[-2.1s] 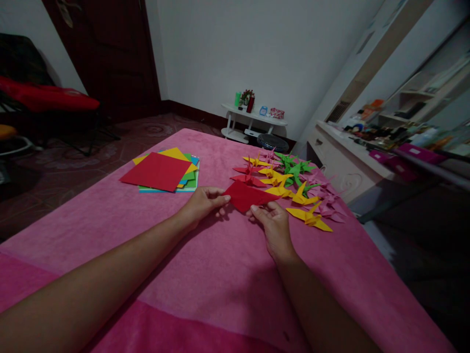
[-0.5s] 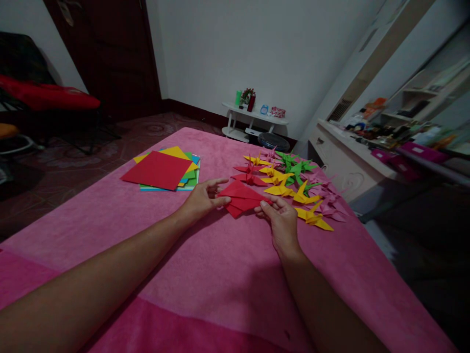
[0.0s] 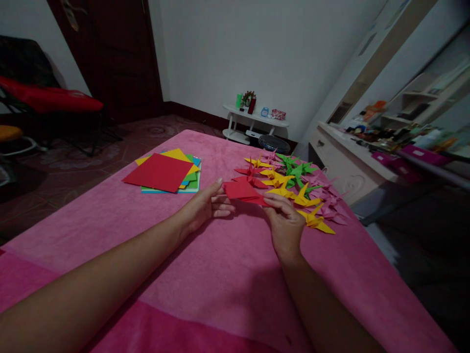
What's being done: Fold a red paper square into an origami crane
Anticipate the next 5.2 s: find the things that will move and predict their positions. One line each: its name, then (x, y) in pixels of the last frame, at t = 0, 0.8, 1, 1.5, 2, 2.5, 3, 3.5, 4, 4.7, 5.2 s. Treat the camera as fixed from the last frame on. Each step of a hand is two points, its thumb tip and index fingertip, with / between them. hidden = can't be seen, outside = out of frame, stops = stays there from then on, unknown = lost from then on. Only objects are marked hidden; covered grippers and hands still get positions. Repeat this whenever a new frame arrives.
partly folded red origami paper: (242, 192) (241, 204) (239, 211) (241, 219) (243, 216) (241, 216) (240, 214) (240, 215) (240, 215) (240, 215) (236, 209)
left hand: (224, 181)/(232, 193) (235, 201)/(228, 194) (232, 206)/(225, 207) (226, 219)/(241, 218) (237, 229)/(239, 227) (236, 225)/(238, 226) (234, 224)/(232, 227) (230, 218)/(225, 224) (230, 219)/(226, 223) (230, 221)/(225, 223) (227, 217)/(223, 218)
right hand: (266, 205)/(264, 202) (260, 206)/(266, 194) (258, 210)/(261, 199) (259, 219)/(250, 212) (260, 224)/(250, 214) (252, 223)/(246, 217) (250, 221)/(247, 220) (252, 219)/(250, 222) (253, 218)/(251, 222) (250, 219)/(253, 212) (246, 207)/(247, 201)

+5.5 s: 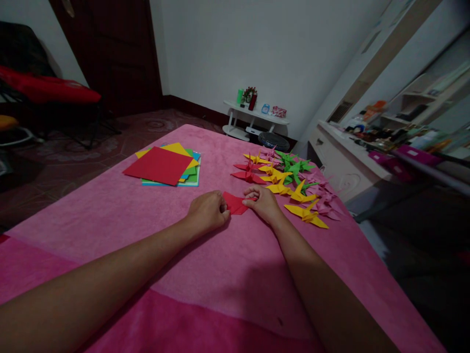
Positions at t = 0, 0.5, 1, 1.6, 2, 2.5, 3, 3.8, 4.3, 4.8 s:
partly folded red origami paper: (235, 203) (236, 203) (240, 179) (232, 182) (233, 182) (228, 208) (235, 207) (232, 213) (231, 215) (228, 214)
left hand: (226, 211)/(222, 211) (226, 208)/(222, 210) (231, 188)/(224, 180) (226, 181)/(224, 183) (226, 181)/(223, 182) (231, 195)/(226, 181) (238, 201)/(231, 200) (224, 209)/(228, 202) (219, 211)/(224, 214) (219, 210)/(224, 214)
right hand: (244, 202)/(245, 195) (246, 204)/(247, 205) (249, 189)/(251, 193) (243, 193)/(246, 198) (242, 194)/(246, 200) (233, 198)/(239, 188) (241, 195)/(247, 191) (242, 208)/(238, 206) (243, 225)/(233, 218) (237, 226)/(229, 220)

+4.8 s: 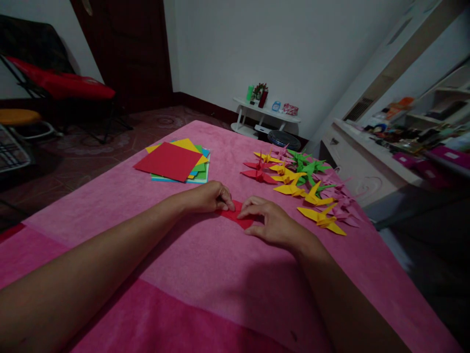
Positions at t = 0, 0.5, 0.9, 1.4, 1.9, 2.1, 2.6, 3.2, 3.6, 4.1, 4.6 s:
partly folded red origami paper: (238, 214) (237, 213) (234, 212) (231, 211) (233, 211) (237, 210) (241, 210) (242, 212) (242, 211) (244, 210) (244, 190)
left hand: (228, 209)/(234, 214) (226, 209)/(231, 212) (225, 208)/(229, 212) (224, 208)/(228, 211) (230, 212)/(230, 213) (229, 214)/(230, 215) (231, 212)/(228, 214) (234, 212)/(239, 210) (234, 211)/(238, 212) (234, 212)/(239, 198) (247, 197)/(241, 200)
right hand: (248, 228)/(239, 221) (247, 225)/(241, 220) (245, 221)/(240, 216) (239, 209)/(239, 217) (240, 212)/(238, 216) (245, 219)/(244, 221) (254, 215)/(253, 222) (255, 214)/(254, 220) (256, 215)/(254, 220) (252, 215)/(256, 205) (260, 189)/(262, 190)

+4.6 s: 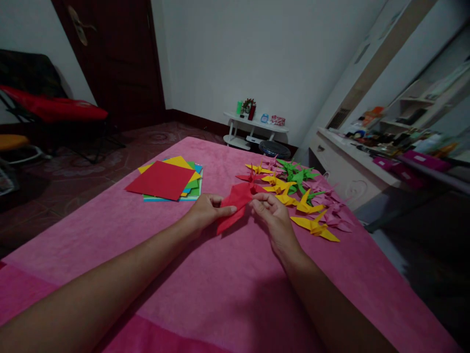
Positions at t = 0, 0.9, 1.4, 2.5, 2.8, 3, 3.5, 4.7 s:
partly folded red origami paper: (236, 205) (242, 212) (245, 218) (240, 195) (235, 183) (236, 182) (237, 189) (240, 187)
left hand: (239, 212)/(234, 215) (249, 218)/(244, 220) (251, 222)/(243, 226) (244, 205)/(241, 207) (241, 188)/(235, 193) (243, 189)/(239, 190) (241, 193)/(234, 196) (244, 193)/(241, 198)
right hand: (251, 204)/(253, 204) (253, 207)/(256, 223) (248, 208)/(246, 210) (247, 198)/(243, 200) (237, 191)/(240, 197) (239, 193)/(243, 201) (238, 198)/(235, 204) (239, 198)/(241, 205)

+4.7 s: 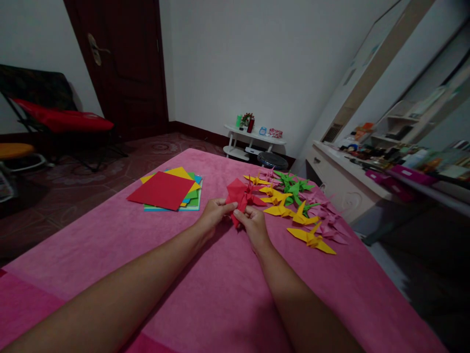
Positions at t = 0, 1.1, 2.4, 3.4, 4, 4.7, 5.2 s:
partly folded red origami paper: (237, 198) (244, 206) (249, 211) (241, 218) (245, 233) (241, 202) (242, 206)
left hand: (240, 204)/(238, 209) (245, 215)/(242, 217) (247, 220)/(245, 228) (245, 223)/(241, 228) (247, 234)/(234, 241) (242, 207)/(231, 218) (240, 212)/(228, 220)
right hand: (236, 209)/(238, 216) (262, 197)/(258, 204) (250, 203)/(251, 204) (249, 207)/(254, 193) (250, 224)/(246, 230) (236, 211)/(236, 208) (245, 214)/(245, 216)

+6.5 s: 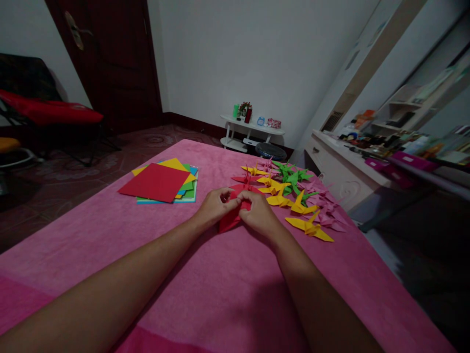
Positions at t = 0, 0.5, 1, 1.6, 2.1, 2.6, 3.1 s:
left hand: (242, 201)/(239, 201) (235, 213)/(237, 198) (232, 215)/(238, 196) (232, 213)/(239, 199) stops
right hand: (244, 211)/(238, 209) (243, 213)/(243, 196) (241, 214)/(243, 197) (242, 208)/(243, 205) (243, 204)/(242, 203) (238, 220)/(236, 205) (238, 220)/(236, 210)

